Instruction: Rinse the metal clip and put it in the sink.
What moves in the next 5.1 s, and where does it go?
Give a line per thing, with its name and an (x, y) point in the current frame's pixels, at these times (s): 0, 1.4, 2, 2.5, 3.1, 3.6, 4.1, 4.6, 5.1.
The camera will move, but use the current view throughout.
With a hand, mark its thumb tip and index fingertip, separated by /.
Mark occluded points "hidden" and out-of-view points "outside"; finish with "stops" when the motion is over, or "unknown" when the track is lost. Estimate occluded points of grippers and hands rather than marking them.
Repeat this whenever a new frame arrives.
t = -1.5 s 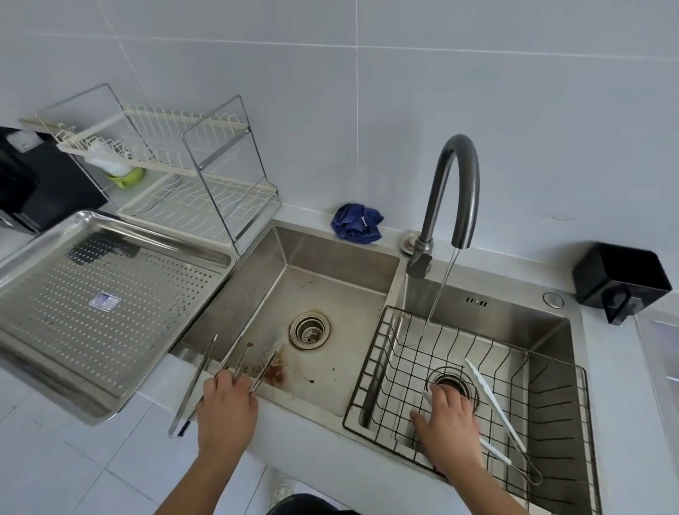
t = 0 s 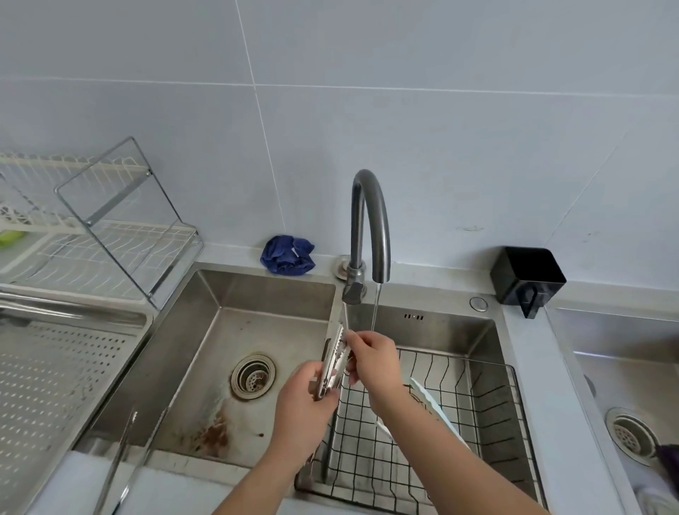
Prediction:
metal tongs: (332, 372) (346, 379) (346, 358) (346, 352) (344, 371) (349, 347) (346, 367) (345, 371) (356, 359)
left hand: (336, 390)/(337, 374) (347, 381)/(356, 367) (344, 371)/(356, 359) (343, 367)/(354, 353) (345, 361)/(350, 365) (341, 365)/(342, 374) (347, 361)/(354, 359) (343, 330)/(357, 341) (358, 336)/(370, 351)
right hand: (349, 332)/(343, 352) (372, 329)/(363, 340) (370, 335)/(358, 337) (367, 336)/(358, 330) (371, 315)/(367, 331) (372, 323)/(363, 331) (369, 319)/(359, 319) (355, 314)/(350, 328) (357, 327)/(360, 334)

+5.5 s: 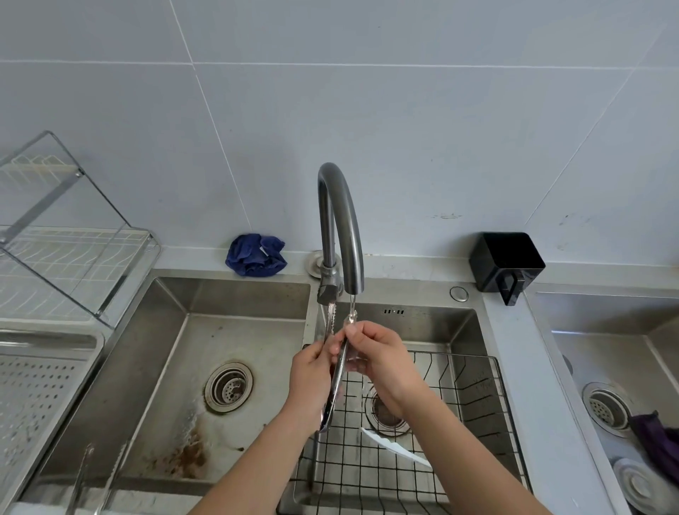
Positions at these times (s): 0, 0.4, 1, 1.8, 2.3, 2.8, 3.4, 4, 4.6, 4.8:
metal tongs: (335, 372) (337, 370) (338, 370) (329, 392) (325, 387) (323, 371) (327, 380) (333, 363) (332, 339) (341, 339)
left hand: (336, 333)/(349, 346) (333, 334)/(345, 347) (344, 349)/(362, 356) (334, 373)/(352, 381) (332, 404)/(345, 376) (328, 394)/(332, 389) (324, 351)/(335, 372) (327, 326)/(341, 351) (320, 303)/(353, 303) (329, 286)/(355, 290)
right hand: (347, 323)/(335, 341) (345, 322)/(341, 341) (370, 316)/(361, 320) (340, 327)/(334, 340) (348, 329)/(338, 347) (342, 329)/(333, 342) (349, 304)/(341, 324) (325, 329)/(329, 316) (333, 314)/(326, 287) (334, 305)/(326, 279)

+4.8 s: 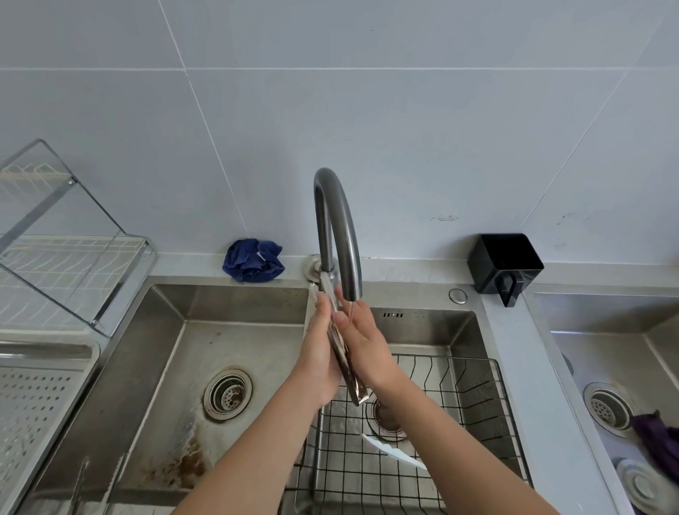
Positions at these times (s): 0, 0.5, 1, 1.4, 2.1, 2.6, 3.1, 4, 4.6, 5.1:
metal tongs: (339, 345) (332, 331) (326, 317) (337, 326) (365, 356) (342, 341) (303, 328) (364, 335) (423, 432) (440, 429)
left hand: (327, 291)/(353, 295) (354, 313)/(342, 310) (297, 295)/(298, 289) (313, 310)/(319, 311) (341, 316)/(357, 320) (325, 318)/(334, 313) (295, 291)/(294, 292) (336, 440)/(326, 390) (323, 453)/(322, 413) (323, 453)/(322, 411)
right hand: (332, 310)/(324, 284) (336, 369)/(336, 318) (328, 339)/(340, 316) (348, 353)/(363, 335) (359, 397)/(364, 382) (334, 332)/(341, 350) (301, 330)/(316, 331) (369, 358)/(380, 332) (419, 448)/(438, 427) (392, 474)/(401, 447)

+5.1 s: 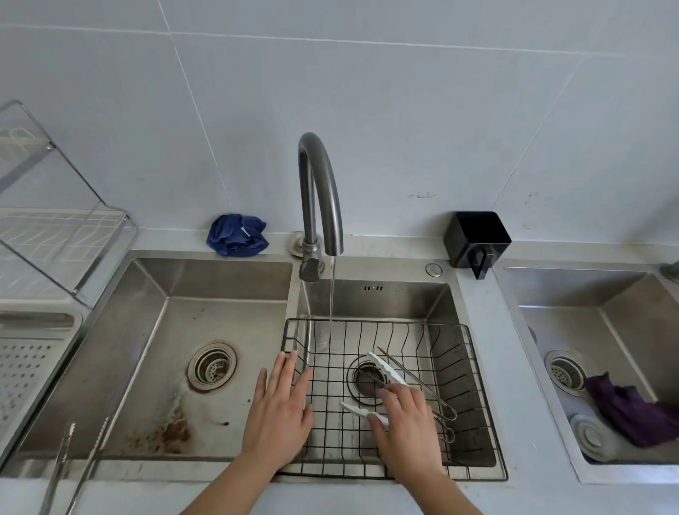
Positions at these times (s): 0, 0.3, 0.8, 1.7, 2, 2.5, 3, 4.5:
metal tongs: (72, 470) (72, 470) (72, 470) (86, 467) (147, 411) (289, 390) (307, 359) (313, 329)
left hand: (306, 411)/(305, 375) (303, 413)/(297, 381) (163, 439)/(145, 407) (120, 450)/(81, 453) (168, 400)/(155, 404) (302, 376)/(302, 394) (318, 362)/(319, 375) (317, 328)/(313, 351)
right hand: (370, 428)/(378, 404) (314, 423)/(324, 406) (315, 421)/(328, 402) (313, 421)/(322, 398) (312, 422)/(322, 401) (318, 320)/(306, 339) (323, 326)/(317, 331) (326, 288)/(322, 309)

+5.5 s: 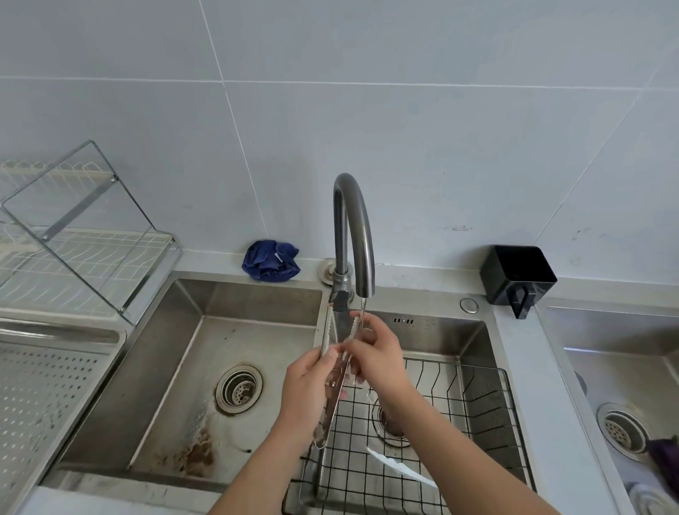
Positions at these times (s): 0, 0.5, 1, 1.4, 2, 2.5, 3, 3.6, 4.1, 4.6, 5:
metal tongs: (333, 382) (339, 381) (343, 383) (338, 371) (350, 356) (363, 347) (359, 342) (370, 326) (361, 342) (338, 360) (335, 361)
left hand: (333, 349)/(348, 345) (327, 345)/(349, 358) (334, 348)/(351, 368) (331, 335)/(344, 362) (348, 333)/(358, 358) (359, 328)/(383, 364) (352, 337)/(364, 349) (367, 324)/(378, 324) (366, 348)/(369, 347) (336, 393)/(336, 387) (318, 405)/(318, 391)
right hand: (344, 342)/(345, 318) (357, 307)/(349, 329) (364, 302)/(341, 327) (355, 306)/(335, 338) (352, 324)/(349, 333) (368, 321)/(366, 340) (368, 316)/(370, 328) (380, 305)/(379, 307) (372, 315)/(367, 319) (357, 303)/(346, 319) (347, 318)/(336, 327)

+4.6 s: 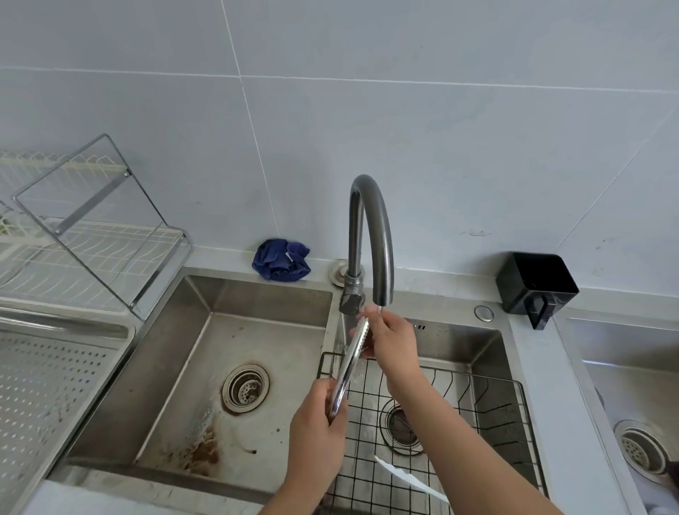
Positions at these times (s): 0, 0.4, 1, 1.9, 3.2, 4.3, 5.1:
metal tongs: (349, 366) (346, 368) (345, 366) (343, 378) (338, 376) (340, 364) (336, 361)
left hand: (345, 401)/(346, 395) (327, 413)/(328, 398) (331, 405)/(332, 399) (348, 399)/(345, 390) (323, 404)/(321, 407) (315, 401)/(325, 372) (325, 381)/(334, 387)
right hand: (369, 309)/(358, 325) (360, 324)/(348, 333) (360, 321)/(352, 325) (367, 336)/(363, 321) (368, 348)/(354, 348) (378, 341)/(365, 350) (369, 331)/(357, 335)

